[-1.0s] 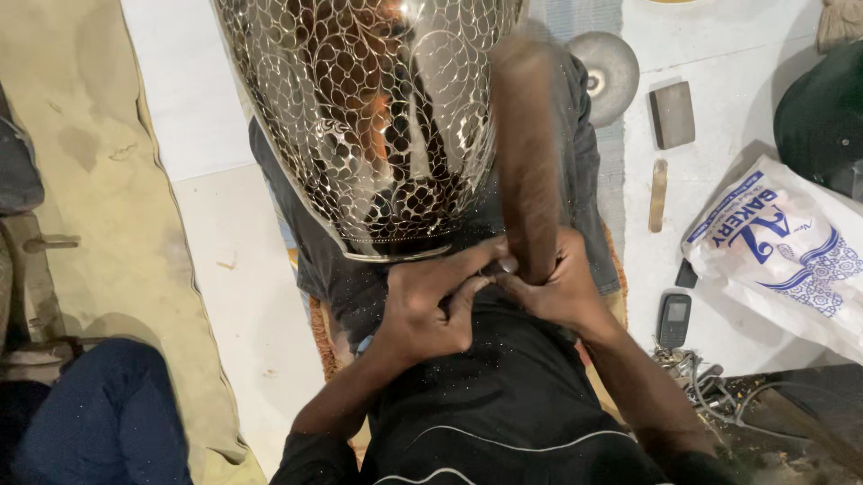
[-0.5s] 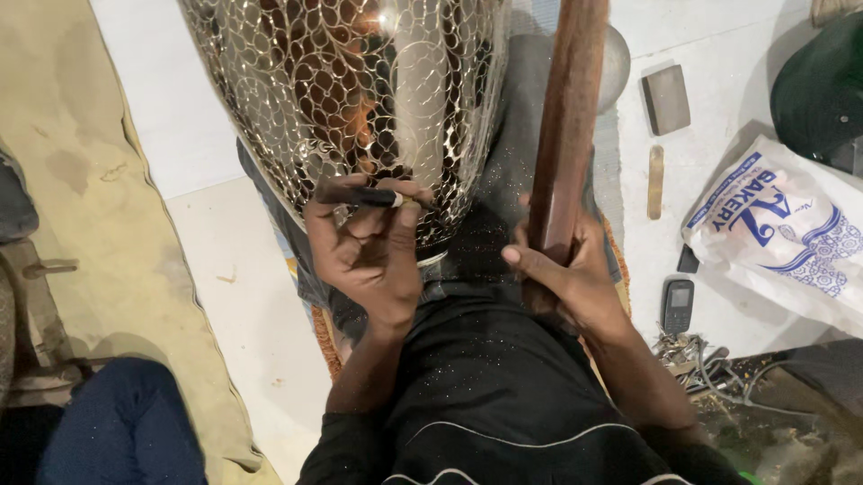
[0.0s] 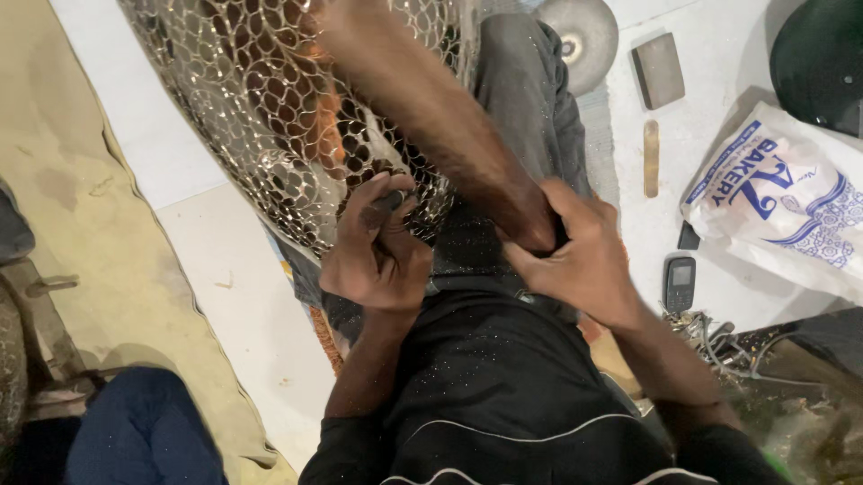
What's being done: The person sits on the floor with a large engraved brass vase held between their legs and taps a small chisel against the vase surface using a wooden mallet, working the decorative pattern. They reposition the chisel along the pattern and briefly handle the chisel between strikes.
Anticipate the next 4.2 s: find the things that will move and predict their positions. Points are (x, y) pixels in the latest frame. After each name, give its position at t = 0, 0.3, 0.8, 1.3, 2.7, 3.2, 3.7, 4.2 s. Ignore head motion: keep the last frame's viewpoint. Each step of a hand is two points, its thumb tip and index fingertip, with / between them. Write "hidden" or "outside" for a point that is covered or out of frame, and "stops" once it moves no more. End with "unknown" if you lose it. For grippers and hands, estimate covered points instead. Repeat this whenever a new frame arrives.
wooden mallet stick: (438, 121) (325, 164) (350, 223) (300, 263) (291, 330) (350, 262) (356, 259) (331, 267)
small dark chisel: (383, 206) (381, 246) hidden hidden (375, 223) hidden hidden hidden
left hand: (384, 202)/(376, 176) (383, 226)/(385, 194) (406, 204)/(377, 198) (399, 218)/(382, 210) (372, 234)/(370, 213) (355, 238)/(345, 201) (404, 222)/(388, 201) (404, 223)/(398, 209)
right hand: (511, 239)/(524, 206) (544, 246)/(536, 174) (530, 201)/(537, 170) (519, 243)/(519, 196) (495, 269)/(479, 221) (486, 224)/(514, 176) (525, 251)/(518, 200) (509, 216)/(493, 179)

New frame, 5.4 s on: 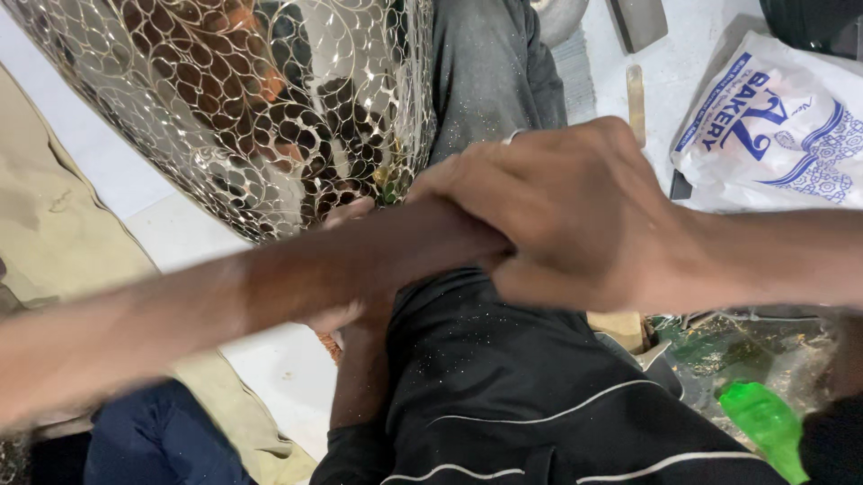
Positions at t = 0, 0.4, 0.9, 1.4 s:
wooden mallet stick: (256, 294) (303, 352) (327, 376) (325, 369)
left hand: (349, 271)/(300, 223) (335, 230)/(337, 213) (356, 260)/(352, 224) (356, 221)/(320, 194)
right hand: (514, 248)/(457, 191) (478, 245)/(445, 214) (420, 277)/(430, 243) (431, 279)/(422, 236)

